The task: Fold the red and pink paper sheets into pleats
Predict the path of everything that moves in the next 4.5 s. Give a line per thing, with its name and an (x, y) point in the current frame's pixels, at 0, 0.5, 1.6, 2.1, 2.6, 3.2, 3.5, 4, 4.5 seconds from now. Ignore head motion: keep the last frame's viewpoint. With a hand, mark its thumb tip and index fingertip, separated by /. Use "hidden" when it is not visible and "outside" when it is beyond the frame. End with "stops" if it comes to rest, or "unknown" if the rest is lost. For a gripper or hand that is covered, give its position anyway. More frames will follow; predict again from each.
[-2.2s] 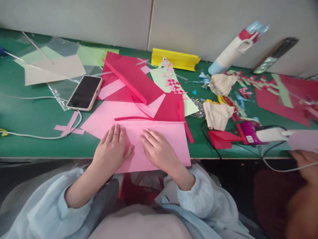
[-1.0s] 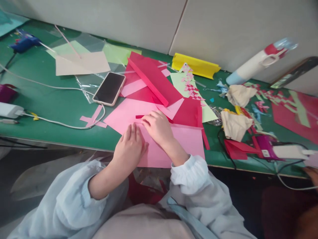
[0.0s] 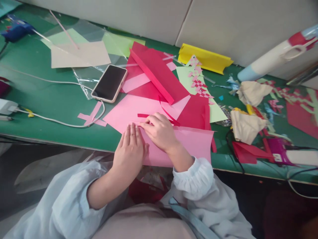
thin red paper strip: (146, 116) (146, 116) (146, 116) (146, 116) (146, 116) (159, 114) (167, 110) (170, 110) (170, 110)
left hand: (145, 143)/(138, 127) (144, 143)/(138, 126) (145, 142)/(137, 125) (145, 142)/(138, 125) (146, 143)/(140, 125) (144, 142)/(139, 125) (144, 142)/(139, 126) (145, 144)/(145, 128) (143, 144)/(143, 127)
right hand: (143, 125)/(140, 125) (143, 125)/(141, 126) (148, 131)/(143, 126) (148, 136)/(140, 127) (148, 132)/(140, 122) (155, 133)/(149, 124) (162, 133)/(159, 125) (162, 119)/(166, 118) (161, 130)/(160, 124)

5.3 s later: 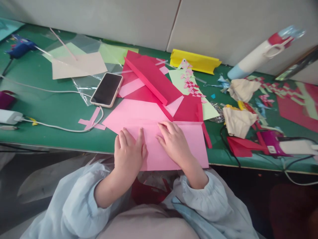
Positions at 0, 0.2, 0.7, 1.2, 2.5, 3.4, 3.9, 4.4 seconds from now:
left hand: (142, 144)/(142, 128) (141, 144)/(142, 128) (143, 144)/(141, 128) (142, 143)/(141, 127) (142, 138)/(136, 123) (141, 139)/(137, 123) (140, 141)/(147, 127) (135, 140)/(130, 125)
right hand: (158, 135)/(157, 124) (158, 139)/(156, 126) (156, 141)/(157, 127) (170, 141)/(172, 127) (163, 144)/(166, 129) (184, 137)/(192, 127) stops

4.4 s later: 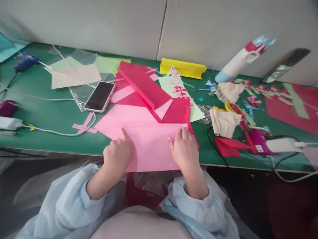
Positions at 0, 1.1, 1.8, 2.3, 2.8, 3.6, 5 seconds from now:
left hand: (125, 142)/(121, 129) (125, 144)/(127, 129) (122, 143)/(119, 128) (123, 139)/(122, 127) (133, 142)/(135, 129) (130, 141)/(123, 128) (114, 133)/(118, 124)
right hand: (171, 138)/(179, 129) (149, 140)/(147, 131) (132, 145)/(133, 132) (144, 142)/(149, 129) (143, 143)/(146, 129) (173, 139)/(181, 129) (150, 129)/(148, 128)

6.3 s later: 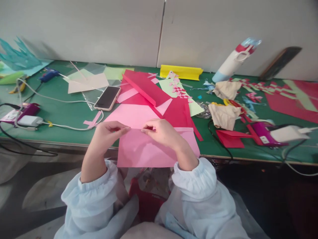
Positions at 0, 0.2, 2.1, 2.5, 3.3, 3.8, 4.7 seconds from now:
pink paper sheet with folded edge: (157, 146) (157, 146) (147, 139) (148, 140) (148, 139) (149, 141) (149, 142)
left hand: (131, 129)/(129, 129) (135, 130)/(132, 132) (115, 121)/(114, 125) (117, 121)/(117, 125) (118, 125)/(117, 127) (118, 124)/(114, 131) (120, 127)/(118, 130)
right hand: (142, 130)/(142, 133) (138, 129)/(137, 133) (173, 110)/(168, 110) (123, 130)/(121, 119) (126, 129)/(124, 118) (130, 125)/(127, 118) (129, 127)/(132, 127)

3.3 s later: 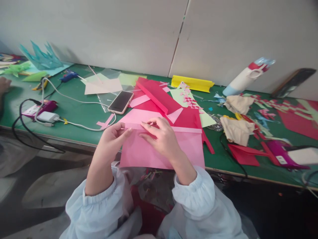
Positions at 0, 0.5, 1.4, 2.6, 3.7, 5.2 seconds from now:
pink paper sheet with folded edge: (162, 146) (164, 148) (163, 149) (167, 150) (172, 155) (170, 152)
left hand: (135, 129)/(132, 131) (134, 128)/(129, 135) (136, 132)/(132, 133) (139, 132)/(143, 131) (142, 138)/(140, 142) (140, 131)/(135, 134)
right hand: (140, 134)/(139, 122) (145, 131)/(142, 123) (145, 132)/(147, 133) (147, 133)/(144, 126) (155, 126)/(154, 132) (150, 131)/(151, 134)

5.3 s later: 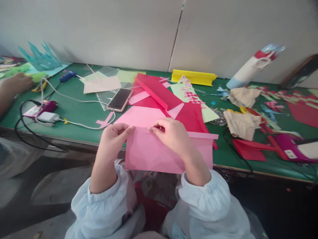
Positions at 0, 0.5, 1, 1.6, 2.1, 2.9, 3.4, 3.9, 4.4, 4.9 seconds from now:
pink paper sheet with folded edge: (169, 149) (167, 151) (156, 148) (154, 148) (156, 147) (159, 145) (160, 149) (162, 149) (151, 125) (163, 132)
left hand: (137, 127)/(133, 132) (138, 131)/(133, 132) (125, 126)/(122, 129) (123, 129)/(118, 127) (125, 129)/(121, 124) (130, 126)/(127, 124) (127, 126)/(127, 121) (129, 128)/(129, 125) (104, 124)/(103, 126) (136, 147)/(141, 146)
right hand: (151, 128)/(153, 131) (159, 131)/(160, 134) (184, 133)/(185, 136) (199, 131)/(194, 129) (200, 131)/(194, 126) (178, 121)/(170, 118) (138, 132)/(135, 123) (145, 129)/(143, 131) (201, 115)/(185, 113) (182, 145)/(176, 143)

